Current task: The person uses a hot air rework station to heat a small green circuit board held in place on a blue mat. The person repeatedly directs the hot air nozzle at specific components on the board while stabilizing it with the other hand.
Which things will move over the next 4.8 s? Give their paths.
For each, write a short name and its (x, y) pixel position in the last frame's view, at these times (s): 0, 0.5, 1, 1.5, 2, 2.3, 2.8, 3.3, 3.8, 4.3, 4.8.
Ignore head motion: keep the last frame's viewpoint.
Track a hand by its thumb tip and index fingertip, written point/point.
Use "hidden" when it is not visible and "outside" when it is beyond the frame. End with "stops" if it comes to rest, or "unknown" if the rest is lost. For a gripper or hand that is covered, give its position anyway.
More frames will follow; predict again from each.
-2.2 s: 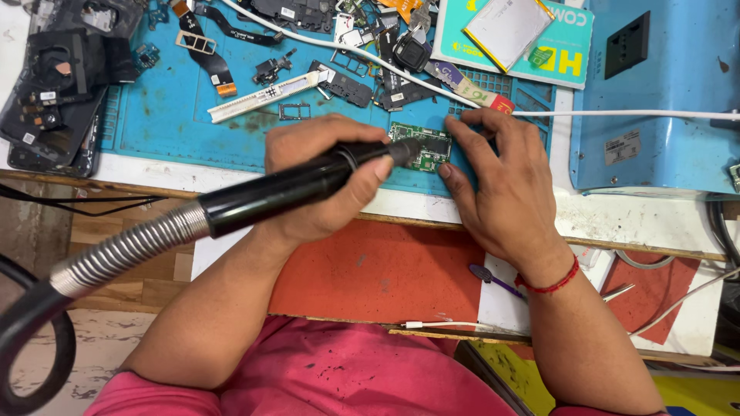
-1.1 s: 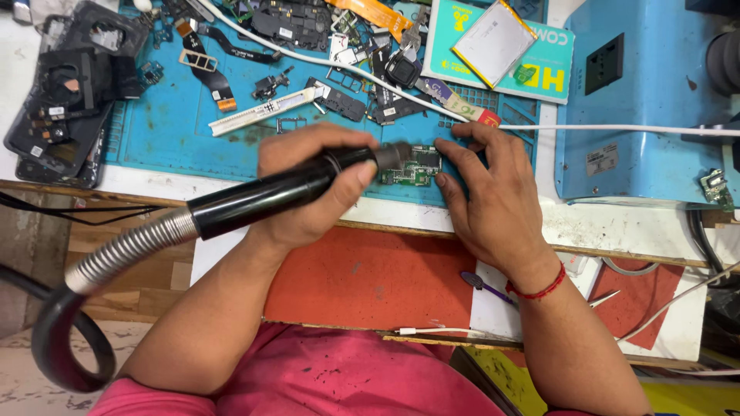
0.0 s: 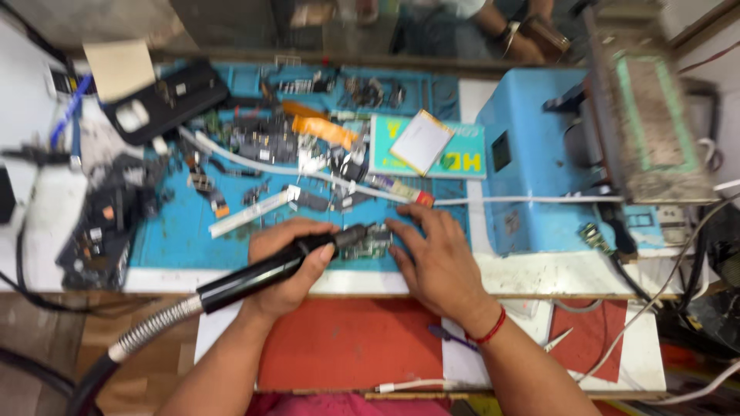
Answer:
black hot air gun with hose: (254, 278) (250, 276) (236, 272) (239, 266) (249, 273) (241, 271) (243, 273) (239, 278) (248, 270) (247, 265) (241, 270)
left hand: (330, 253)/(328, 232) (328, 257)/(329, 237) (318, 250)/(323, 233) (322, 249)/(327, 237) (321, 255)/(324, 243) (317, 253)/(323, 239) (317, 251)/(323, 237) (321, 256)/(323, 239) (323, 244)/(325, 228) (327, 239)/(326, 224) (318, 242)/(318, 227)
right hand: (394, 252)/(391, 222) (393, 254)/(391, 223) (392, 254)/(387, 224) (393, 257)/(390, 231) (388, 265)/(385, 237) (386, 258)/(383, 230) (392, 262)/(390, 235) (389, 256)/(384, 229) (389, 249)/(385, 223) stops

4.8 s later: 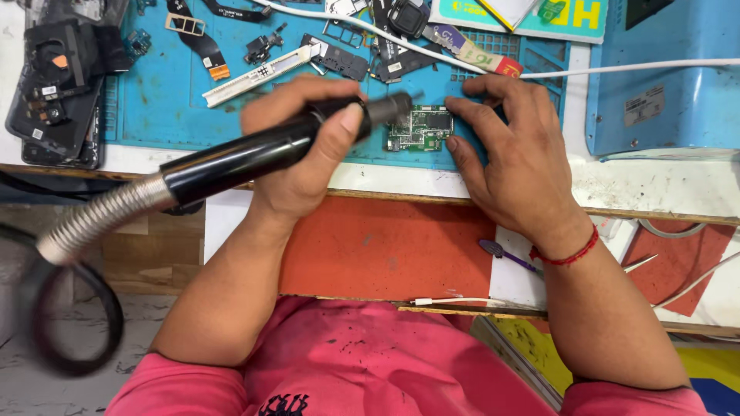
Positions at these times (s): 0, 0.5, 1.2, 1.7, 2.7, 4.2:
black hot air gun with hose: (243, 161) (248, 153) (263, 162) (263, 170) (259, 162) (247, 154)
left hand: (356, 126)/(356, 102) (368, 131)/(369, 104) (380, 140)/(376, 111) (375, 138)/(372, 105) (370, 130)/(371, 104) (368, 131)/(369, 107)

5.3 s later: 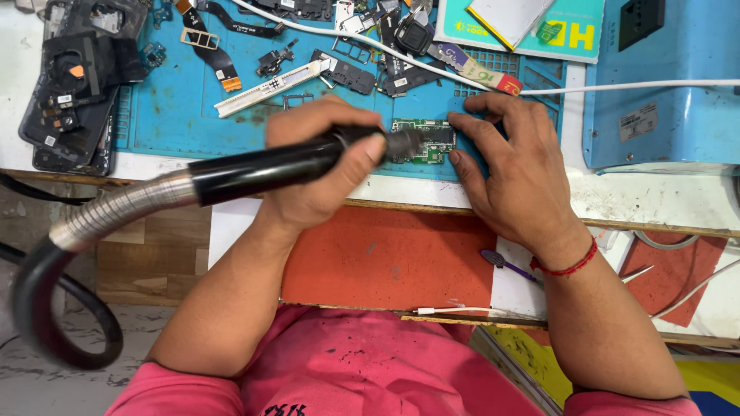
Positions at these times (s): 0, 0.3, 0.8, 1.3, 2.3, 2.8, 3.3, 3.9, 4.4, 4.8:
left hand: (382, 150)/(378, 125) (381, 151)/(376, 126) (378, 144)/(374, 118) (378, 148)/(374, 123) (376, 140)/(372, 118) (386, 155)/(384, 124) (377, 144)/(375, 119) (380, 146)/(376, 117) (384, 149)/(379, 118) (378, 138)/(371, 107)

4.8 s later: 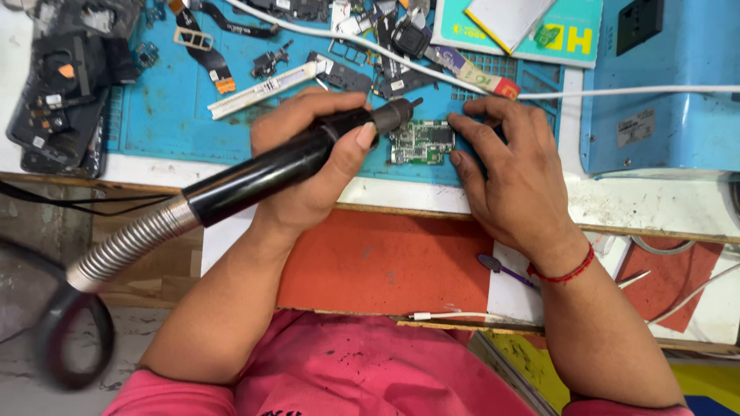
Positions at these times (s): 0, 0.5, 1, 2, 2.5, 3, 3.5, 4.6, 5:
left hand: (375, 147)/(368, 114) (371, 145)/(367, 117) (383, 160)/(377, 128) (383, 158)/(374, 125) (380, 160)/(376, 128) (380, 156)/(373, 125) (380, 153)/(370, 127) (384, 149)/(372, 122) (382, 156)/(374, 127)

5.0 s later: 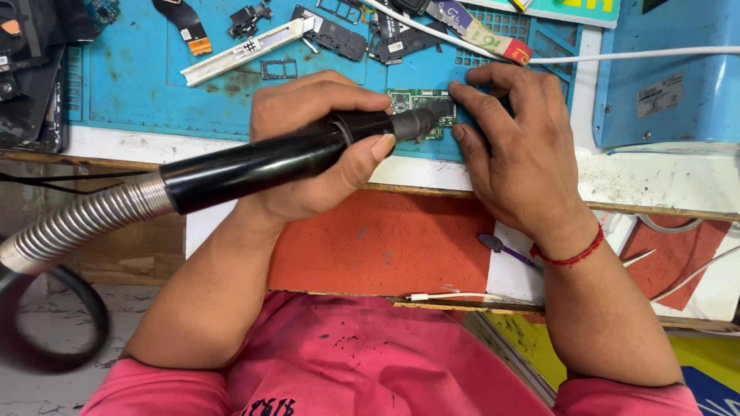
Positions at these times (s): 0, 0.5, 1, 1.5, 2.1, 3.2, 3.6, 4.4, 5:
left hand: (380, 132)/(371, 99) (380, 141)/(377, 103) (372, 129)/(369, 98) (374, 129)/(367, 99) (384, 136)/(376, 103) (389, 145)/(381, 110) (381, 132)/(376, 100) (387, 133)/(380, 90) (392, 139)/(381, 99)

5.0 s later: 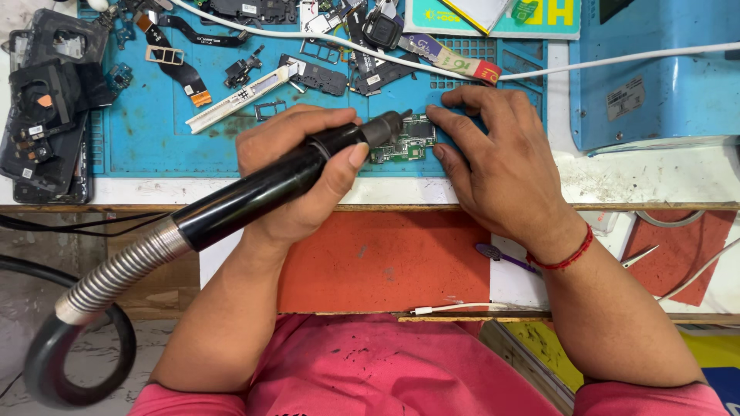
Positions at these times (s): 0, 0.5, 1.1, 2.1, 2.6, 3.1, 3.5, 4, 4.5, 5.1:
black hot air gun with hose: (252, 195) (262, 196) (243, 192) (233, 190) (242, 195) (251, 198) (239, 193) (253, 195) (248, 192) (268, 203)

